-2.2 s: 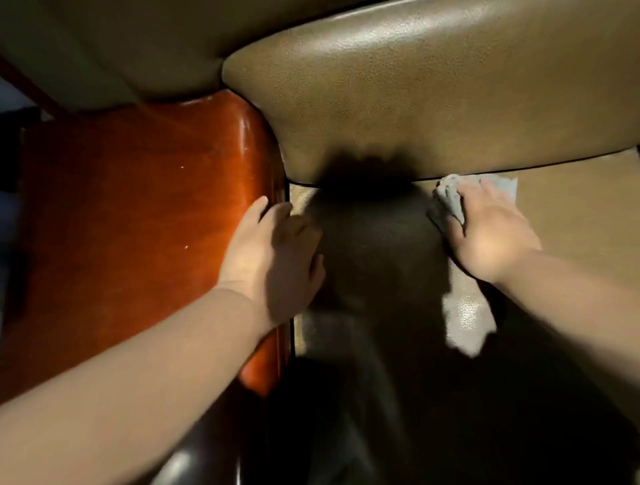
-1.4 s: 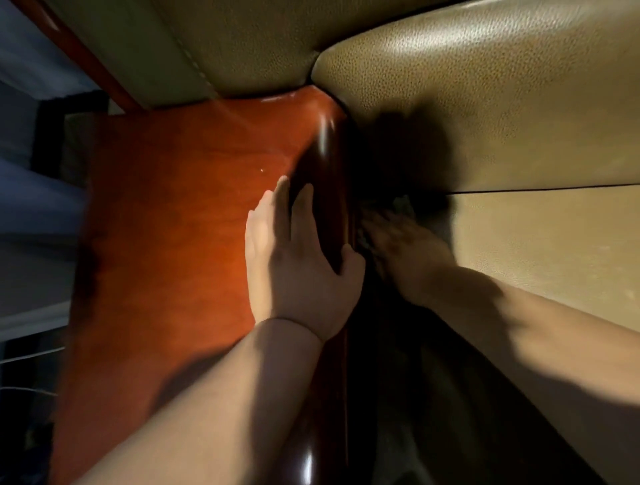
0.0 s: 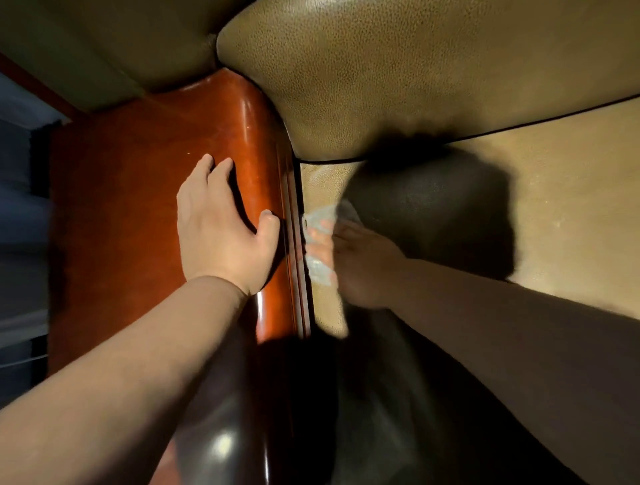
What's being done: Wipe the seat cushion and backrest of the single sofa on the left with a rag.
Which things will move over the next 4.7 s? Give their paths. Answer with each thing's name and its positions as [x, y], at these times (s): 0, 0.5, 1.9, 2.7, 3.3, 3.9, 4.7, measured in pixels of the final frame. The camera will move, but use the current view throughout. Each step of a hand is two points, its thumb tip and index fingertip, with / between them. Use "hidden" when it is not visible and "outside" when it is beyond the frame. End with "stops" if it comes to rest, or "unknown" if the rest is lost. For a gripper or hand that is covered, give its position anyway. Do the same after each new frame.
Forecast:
gray cleaning rag: [328, 240] [332, 251] [348, 189] hidden hidden hidden hidden
left hand: [266, 207]/[223, 160] [265, 207]/[224, 159] [236, 198]/[206, 167] unknown
right hand: [329, 269]/[320, 242] [338, 285]/[327, 259] [338, 199]/[342, 196] unknown

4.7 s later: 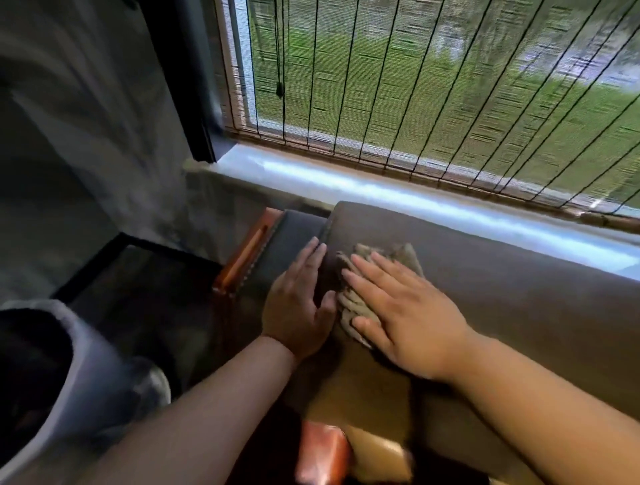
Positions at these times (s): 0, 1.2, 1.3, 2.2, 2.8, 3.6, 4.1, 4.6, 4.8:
gray cleaning rag: [374, 288] [503, 266] [472, 270] [574, 310] [566, 313] outside outside outside outside
left hand: [330, 289]/[322, 247] [390, 270]/[380, 232] [388, 271]/[380, 236] [393, 268]/[382, 236] [510, 289]/[489, 251] [509, 289]/[487, 253] [567, 301]/[526, 276] outside outside
right hand: [354, 309]/[348, 264] [472, 263]/[484, 237] [440, 279]/[439, 246] [532, 323]/[530, 282] [530, 321]/[527, 280] outside outside outside outside

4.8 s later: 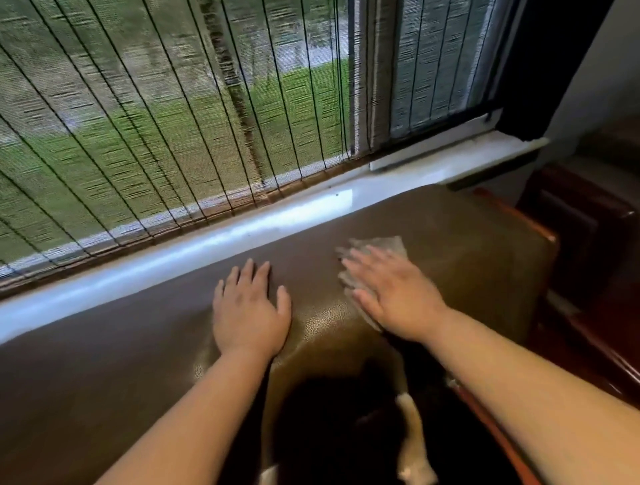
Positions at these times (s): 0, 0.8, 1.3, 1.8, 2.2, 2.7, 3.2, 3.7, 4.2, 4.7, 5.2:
gray cleaning rag: [372, 272] [304, 267] [373, 311] [430, 271] [403, 238] [431, 269] [412, 318] [428, 335] [429, 307] [454, 326] [464, 348]
left hand: [281, 286]/[264, 263] [280, 292]/[262, 270] [282, 287]/[266, 267] [366, 254]/[345, 229] [364, 257]/[343, 233] [364, 257]/[342, 234] [363, 259]/[343, 234] [359, 258]/[342, 233] [366, 259]/[350, 234] [468, 284]/[474, 241] [460, 282]/[468, 240]
right hand: [357, 288]/[350, 263] [292, 276]/[283, 255] [375, 335]/[356, 304] [414, 297]/[408, 264] [384, 248]/[373, 230] [406, 290]/[407, 259] [376, 320]/[418, 291] [414, 318]/[449, 313] [394, 307]/[440, 280] [438, 317]/[476, 301] [460, 340]/[478, 335]

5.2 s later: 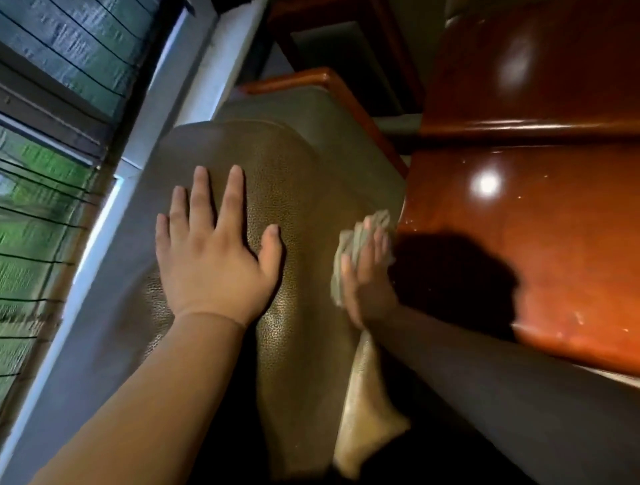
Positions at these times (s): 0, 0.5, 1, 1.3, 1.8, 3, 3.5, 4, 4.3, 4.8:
gray cleaning rag: [361, 255] [380, 238] [385, 224] [325, 249] [308, 265] [295, 403] [298, 456] [300, 405] [352, 316] [294, 420]
left hand: [267, 223]/[227, 169] [267, 222]/[226, 169] [267, 223]/[227, 170] [267, 225]/[228, 171] [250, 236]/[234, 179] [198, 381]/[144, 326] [204, 383]/[143, 329] [225, 389]/[166, 329] [225, 386]/[162, 327] [217, 404]/[160, 339]
right hand: [352, 252]/[361, 231] [357, 225]/[385, 212] [366, 222]/[380, 209] [297, 267]/[325, 219] [287, 268]/[313, 226] [256, 426]/[302, 354] outside/[290, 418] [276, 424]/[300, 360] [329, 328]/[362, 298] [256, 457]/[301, 389]

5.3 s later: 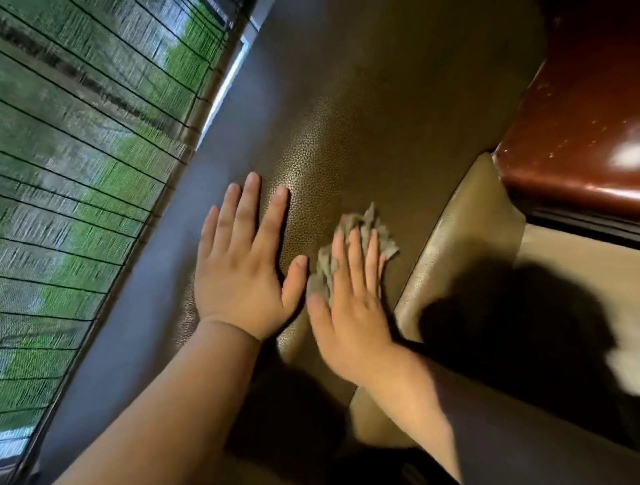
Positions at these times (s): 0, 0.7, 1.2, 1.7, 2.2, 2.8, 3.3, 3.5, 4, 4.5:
gray cleaning rag: [353, 255] [415, 223] [380, 192] [332, 285] [325, 324] [325, 432] [324, 380] [299, 347] [266, 441] outside
left hand: [301, 251]/[274, 185] [314, 258]/[273, 191] [282, 283]/[253, 214] [232, 389]/[190, 331] [238, 385]/[190, 332] [239, 382]/[190, 334] [239, 383]/[191, 333] [219, 398]/[185, 340] outside/[98, 471] outside
right hand: [310, 292]/[341, 237] [400, 214]/[437, 196] [341, 191]/[391, 161] [292, 310]/[334, 266] [288, 349]/[328, 305] [304, 446]/[331, 391] [292, 388]/[326, 342] [262, 373]/[302, 321] [228, 465]/[283, 417] outside/[305, 463]

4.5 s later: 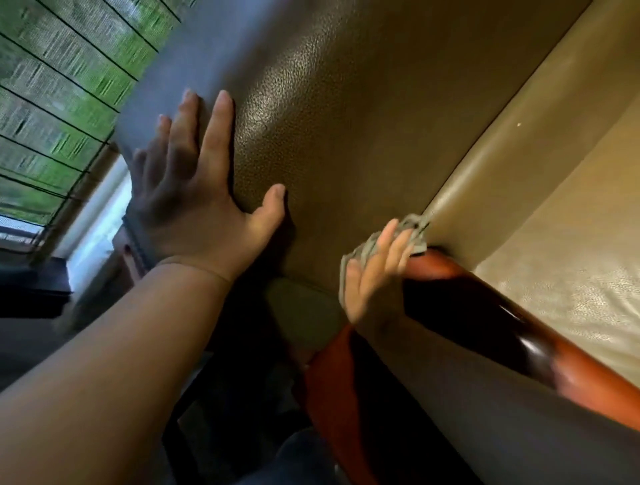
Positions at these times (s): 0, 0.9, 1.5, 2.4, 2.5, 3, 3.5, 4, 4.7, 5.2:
gray cleaning rag: [380, 255] [411, 132] outside outside outside [625, 8] outside outside [625, 60] [625, 79]
left hand: [275, 183]/[212, 96] [282, 184]/[214, 105] [539, 369]/[460, 307] [599, 16]/outside [599, 38]/outside [596, 54]/outside [597, 55]/outside [595, 56]/outside [591, 59]/outside [592, 59]/[624, 2]
right hand: [355, 258]/[380, 240] [387, 163]/[403, 108] outside outside [632, 11]/outside [620, 14]/outside outside outside [614, 61]/[637, 38] [634, 62]/outside

